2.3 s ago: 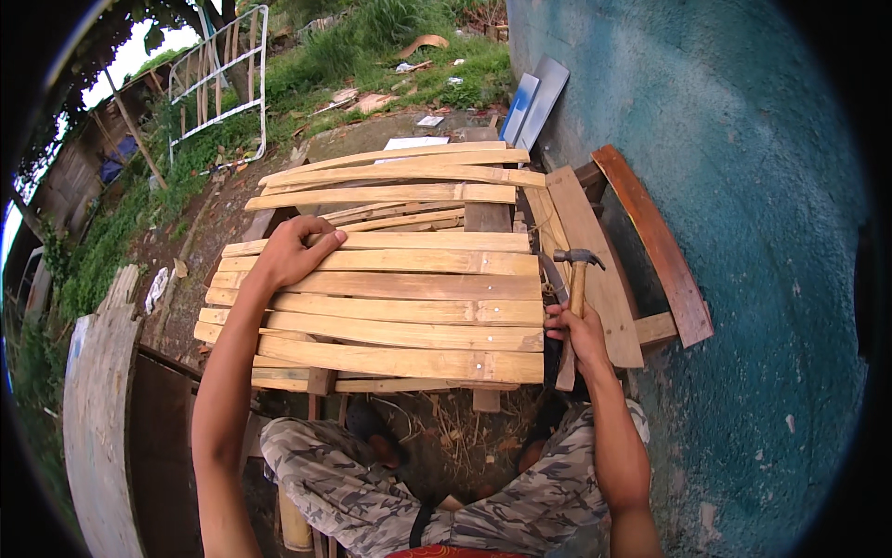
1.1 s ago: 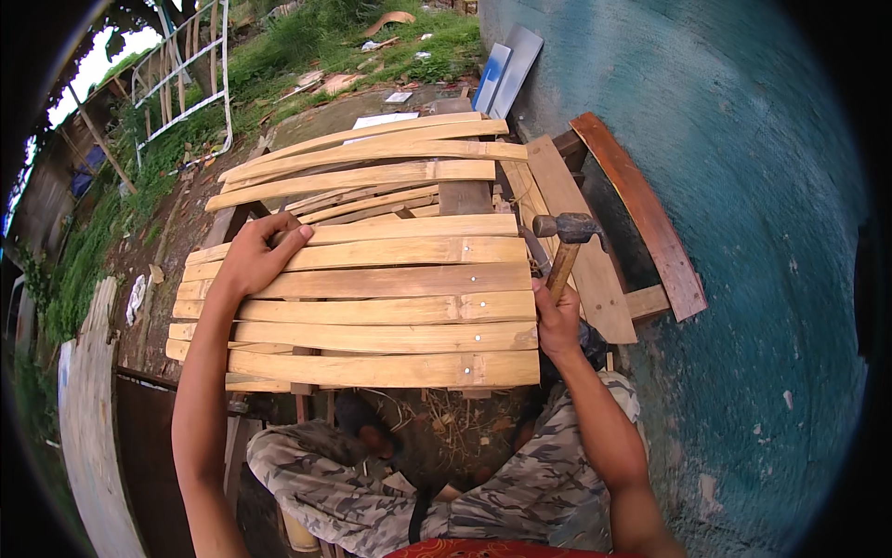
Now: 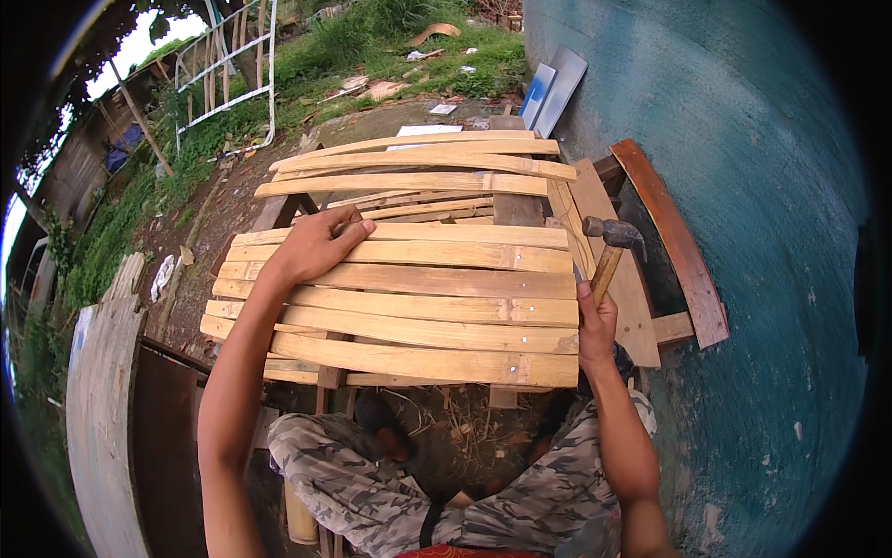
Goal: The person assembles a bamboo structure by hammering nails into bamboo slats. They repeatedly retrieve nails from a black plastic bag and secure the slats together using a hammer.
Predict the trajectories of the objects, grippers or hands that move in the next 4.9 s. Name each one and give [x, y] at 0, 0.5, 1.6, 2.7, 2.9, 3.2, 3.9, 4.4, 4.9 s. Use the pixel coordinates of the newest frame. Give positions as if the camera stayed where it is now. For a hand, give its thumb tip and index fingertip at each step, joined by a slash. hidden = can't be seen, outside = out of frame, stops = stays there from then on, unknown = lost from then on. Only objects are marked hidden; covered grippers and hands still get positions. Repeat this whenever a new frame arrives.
claw hammer with wooden handle: [604, 275] [606, 234] [604, 252] [602, 249] [601, 248] [596, 308] [556, 375] [636, 365] [626, 358]
black plastic bag: [620, 361] [620, 361] [620, 361] [620, 361] [620, 361] [620, 361] [620, 361] [593, 354] [587, 352]
left hand: [371, 226]/[350, 236] [251, 218]/[234, 235] [239, 234]/[235, 243] [241, 234]/[238, 241] [241, 233]/[241, 241] [215, 265]/[233, 268] [486, 400]/[475, 386] [577, 364]/[581, 356] [568, 356]/[569, 352]
right hand: [581, 281]/[572, 289] [581, 236]/[567, 227] [580, 267]/[571, 246] [576, 264]/[571, 246] [578, 262]/[572, 243] [580, 309]/[566, 317] [539, 372]/[538, 378] [610, 368]/[621, 377] [604, 365]/[612, 372]

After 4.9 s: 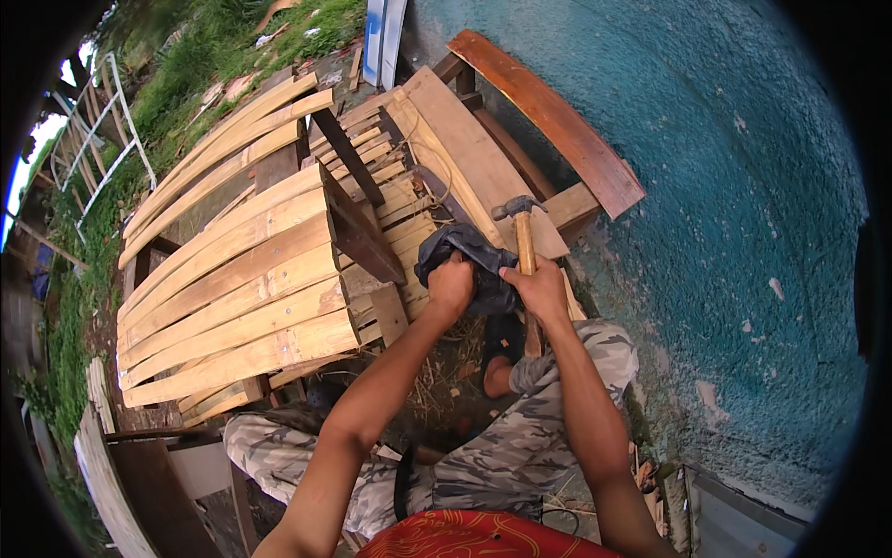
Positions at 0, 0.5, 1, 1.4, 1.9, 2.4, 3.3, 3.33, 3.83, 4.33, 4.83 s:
claw hammer with wooden handle: [527, 257] [527, 258] [518, 262] [528, 258] [511, 234] [527, 245] [538, 249] stops
left hand: [467, 274]/[468, 269] [461, 258]/[464, 251] [459, 249]/[454, 246] [442, 284]/[446, 269] [434, 285]/[437, 265] [438, 285]/[435, 282] [468, 277]/[458, 273] [469, 275]/[458, 273] [470, 262]/[470, 244] [457, 263]/[456, 260] [438, 292]/[445, 287]
right hand: [502, 273]/[517, 276] [504, 269]/[519, 276] [495, 278]/[508, 274] [510, 272]/[516, 271] [491, 262]/[494, 251] [509, 263]/[514, 259] [517, 261]/[520, 257] [517, 261]/[521, 256] [521, 254]/[524, 252] [520, 254]/[523, 254] [513, 257]/[525, 255]

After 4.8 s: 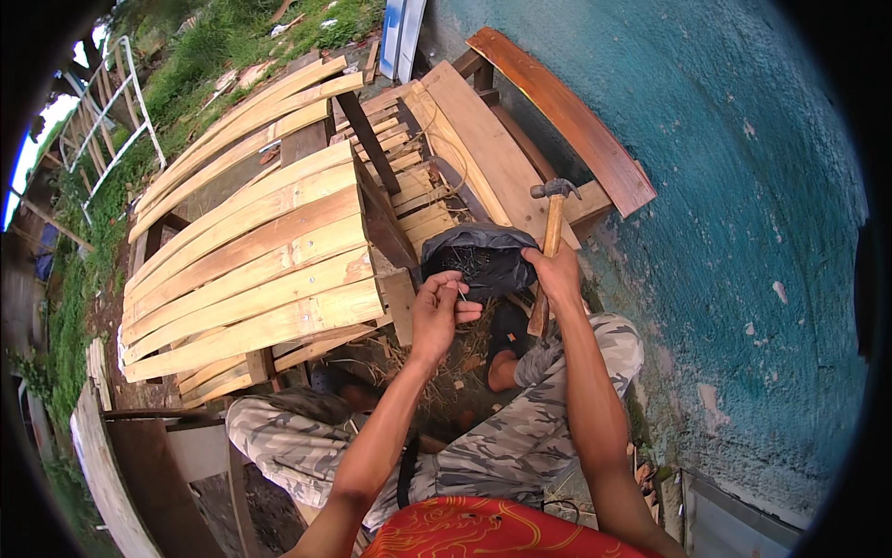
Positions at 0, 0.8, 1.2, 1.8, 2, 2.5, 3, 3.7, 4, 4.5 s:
claw hammer with wooden handle: [552, 239] [464, 233] [465, 239] [464, 243] [460, 238] [463, 242] [494, 206] [408, 137] [387, 134] [348, 145]
black plastic bag: [481, 259] [508, 266] stops
small metal nail: [459, 293] [182, 271] [295, 142] [317, 150] [315, 154] [312, 155] [314, 152] [320, 143] stops
left hand: [451, 280]/[458, 275] [192, 289]/[191, 277] [301, 146]/[300, 147] [314, 161]/[316, 166] [310, 163]/[313, 168] [310, 168]/[309, 170] [308, 164]/[311, 156] [315, 155]/[318, 146] stops
right hand: [526, 249]/[538, 249] [434, 236]/[438, 250] [435, 242]/[440, 257] [438, 251]/[442, 274] [435, 249]/[439, 272] [438, 250]/[442, 269] [469, 216]/[482, 240] [384, 165]/[411, 181] [366, 170]/[412, 185] [327, 168]/[382, 163]

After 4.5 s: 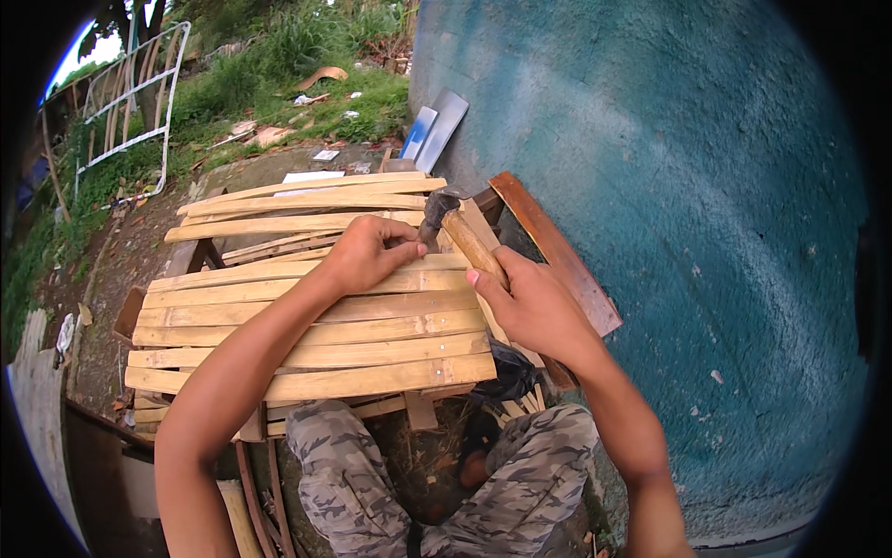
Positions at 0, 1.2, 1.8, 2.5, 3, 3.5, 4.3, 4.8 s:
claw hammer with wooden handle: [481, 259] [481, 250] [482, 251] [483, 238] [486, 234] [494, 212] [485, 235] [484, 250]
right hand: [471, 271]/[493, 278] [475, 263]/[501, 275] [476, 268]/[500, 276] [477, 252]/[502, 266] [482, 256]/[506, 267] [487, 234]/[504, 248] [479, 255]/[503, 274] [477, 268]/[503, 278]

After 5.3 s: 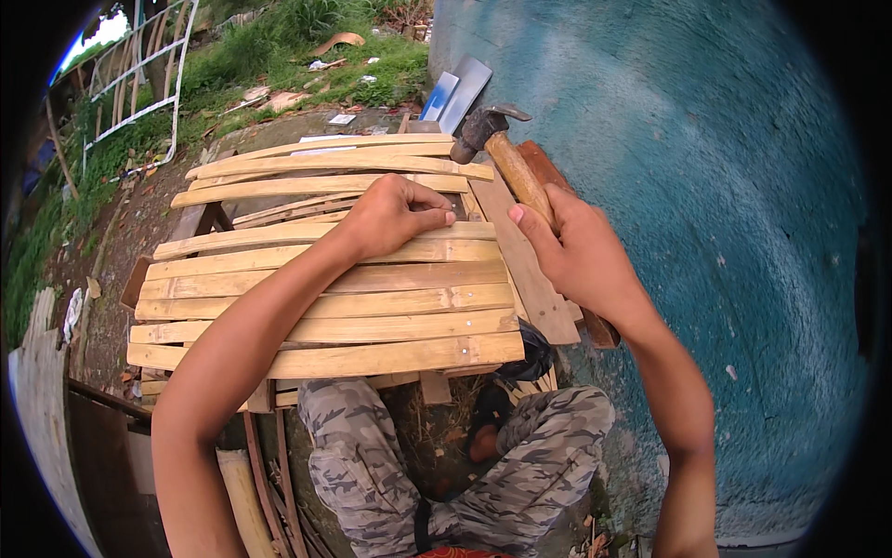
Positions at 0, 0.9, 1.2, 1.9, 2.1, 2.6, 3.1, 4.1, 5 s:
claw hammer with wooden handle: [523, 184] [542, 267] [518, 301] [513, 294] [514, 293] [509, 291] [544, 276] [546, 154] [522, 228]
narrow bamboo slat: [315, 232] [315, 232] [353, 225] [354, 224] [356, 224] [358, 227] [360, 226] [308, 234] [314, 231]
left hand: [452, 220]/[446, 215] [433, 202]/[424, 198] [417, 204]/[363, 232] [420, 215]/[363, 244] [420, 213]/[360, 243] [420, 228]/[356, 248] [429, 228]/[366, 250] [445, 227]/[383, 247] [443, 228]/[381, 252]
right hand: [513, 209]/[539, 225] [526, 266]/[518, 278] [505, 298]/[495, 303] [507, 295]/[489, 302] [511, 297]/[488, 301] [505, 294]/[482, 301] [535, 281]/[517, 289] [536, 187]/[554, 199] [512, 238]/[531, 262]

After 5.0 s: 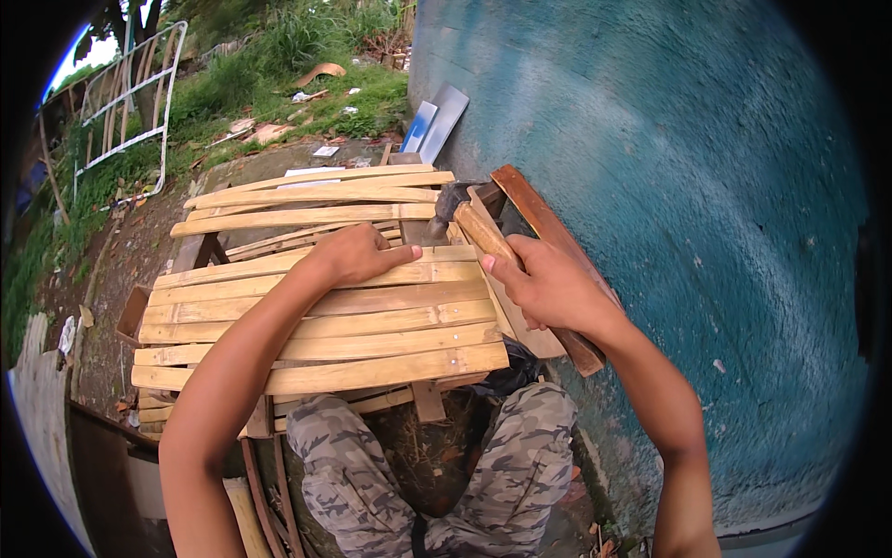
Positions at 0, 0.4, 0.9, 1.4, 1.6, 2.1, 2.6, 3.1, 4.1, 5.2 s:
claw hammer with wooden handle: [492, 248] [495, 222] [496, 223] [483, 242] [494, 221] [496, 217] [505, 205] [491, 226] [541, 161] [494, 226]
right hand: [483, 258]/[503, 279] [490, 232]/[512, 243] [492, 245]/[514, 254] [484, 233]/[505, 242] [487, 241]/[510, 251] [485, 233]/[508, 238] [500, 227]/[520, 245] [486, 240]/[512, 256] [514, 190]/[521, 215] [488, 238]/[511, 254]

